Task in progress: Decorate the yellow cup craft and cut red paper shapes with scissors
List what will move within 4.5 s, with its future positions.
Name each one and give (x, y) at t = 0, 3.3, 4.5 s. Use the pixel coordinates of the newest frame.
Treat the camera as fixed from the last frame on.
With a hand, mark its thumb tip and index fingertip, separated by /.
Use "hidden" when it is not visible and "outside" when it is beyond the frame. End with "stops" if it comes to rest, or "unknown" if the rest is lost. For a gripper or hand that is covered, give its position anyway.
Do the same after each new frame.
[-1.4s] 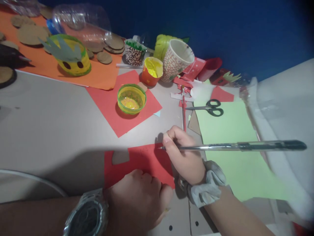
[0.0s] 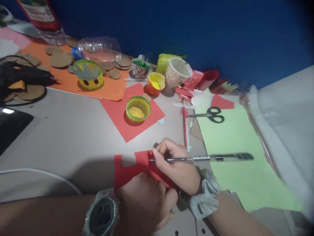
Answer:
black and clear pen: (199, 158) (232, 206) (223, 196)
notched red paper sheet: (140, 172) (145, 171) (145, 165)
left hand: (167, 210)/(162, 194) (173, 230)/(160, 200) (177, 226)/(161, 194)
right hand: (155, 151)/(165, 160) (185, 165)/(185, 177) (177, 159)/(177, 172)

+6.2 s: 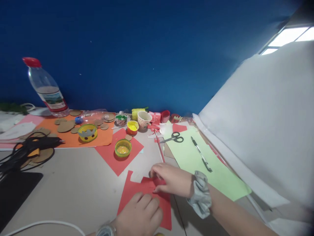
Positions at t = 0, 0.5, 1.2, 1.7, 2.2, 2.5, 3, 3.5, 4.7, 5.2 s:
notched red paper sheet: (146, 199) (164, 148) (146, 158) (149, 159) (134, 148) (142, 153) (147, 159) (145, 161) (131, 159) (132, 164)
black-handled scissors: (172, 138) (172, 138) (172, 138) (177, 138) (171, 137) (171, 152) (179, 164) (184, 172) (152, 182) (152, 185)
left hand: (164, 233)/(156, 211) (164, 221)/(160, 204) (140, 167)/(137, 182) (136, 165)/(142, 188) (134, 165)/(137, 173) (140, 167)/(141, 176) (137, 167)/(138, 172) (150, 179)/(149, 190) (135, 168)/(134, 189) (140, 173)/(139, 191)
right hand: (153, 193)/(152, 180) (165, 161)/(161, 162) (188, 141)/(181, 135) (182, 139)/(178, 137) (168, 145)/(167, 147) (156, 160)/(159, 159) (156, 163)/(161, 165) (159, 165)/(166, 164) (159, 196)/(149, 200) (156, 202)/(150, 202)

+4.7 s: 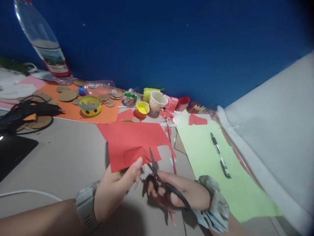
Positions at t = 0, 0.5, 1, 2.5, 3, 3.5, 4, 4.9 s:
notched red paper sheet: (135, 145) (135, 152) hidden (127, 153) (125, 155) (123, 153) (125, 156) (122, 154)
left hand: (140, 157)/(134, 181) (145, 164)/(140, 184) unknown
right hand: (167, 199)/(150, 195) (160, 205)/(152, 198) (152, 206)/(149, 197) (149, 204)/(148, 197) (164, 209)/(154, 199) (167, 205)/(153, 198) (156, 208)/(156, 199) (161, 200)/(152, 199)

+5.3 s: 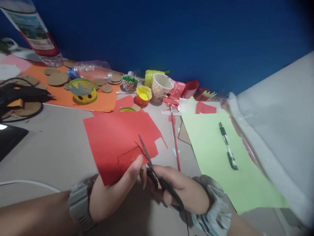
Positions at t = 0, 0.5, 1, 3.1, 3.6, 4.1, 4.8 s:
notched red paper sheet: (119, 144) (118, 144) (122, 141) (125, 136) (124, 138) (125, 139) (127, 140)
left hand: (141, 157)/(143, 178) (140, 155)/(140, 182) (141, 155)/(140, 178) (138, 154)/(131, 173) (137, 156)/(137, 167) unknown
right hand: (165, 200)/(152, 190) (163, 203)/(153, 191) (160, 199)/(152, 189) (154, 194)/(152, 189) (153, 195)/(153, 189) (151, 194)/(154, 189) (148, 194)/(156, 190)

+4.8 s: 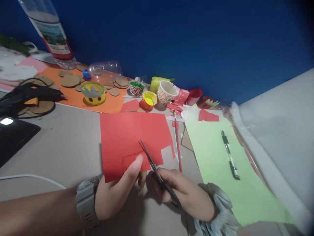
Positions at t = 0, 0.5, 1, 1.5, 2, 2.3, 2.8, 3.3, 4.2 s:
notched red paper sheet: (133, 142) (136, 143) (136, 144) (135, 144) (135, 144) (134, 144) (135, 145) (137, 144) (144, 148)
black-handled scissors: (156, 172) (158, 173) (158, 174) (156, 176) (155, 174) (154, 173) (155, 174) (156, 174) (158, 181)
left hand: (140, 155)/(139, 187) (138, 156)/(136, 189) (139, 154)/(137, 186) (142, 157)/(143, 171) (143, 157)/(144, 175) (143, 156)/(143, 177) (143, 157)/(147, 182) (142, 156)/(141, 185) (141, 157)/(140, 187)
right hand: (153, 196)/(159, 194) (158, 193)/(163, 195) (162, 199)/(165, 197) (163, 203)/(158, 198) (161, 200)/(157, 196) (156, 198)/(155, 194) (157, 199)/(157, 194) (156, 199)/(158, 195) outside/(154, 196)

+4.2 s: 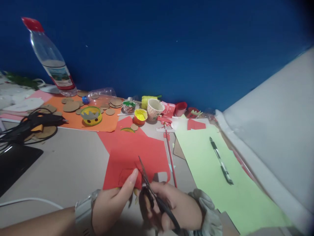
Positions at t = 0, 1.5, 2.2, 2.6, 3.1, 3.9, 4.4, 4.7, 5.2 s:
notched red paper sheet: (136, 161) (137, 162) (146, 156) (148, 157) (149, 153) (149, 157) (148, 155) stops
black-handled scissors: (150, 191) (150, 186) (148, 187) (149, 188) (150, 184) stops
left hand: (134, 170)/(134, 200) (139, 173)/(139, 191) (133, 166)/(130, 190) (134, 164)/(130, 190) (136, 162)/(136, 192) (136, 162)/(132, 189) stops
right hand: outside/(149, 208) (158, 208)/(151, 208) (158, 215)/(151, 211) (156, 211)/(153, 209) (157, 204)/(151, 205) (156, 208)/(154, 208) (156, 206)/(154, 207) (155, 206)/(154, 207) (153, 203)/(153, 205)

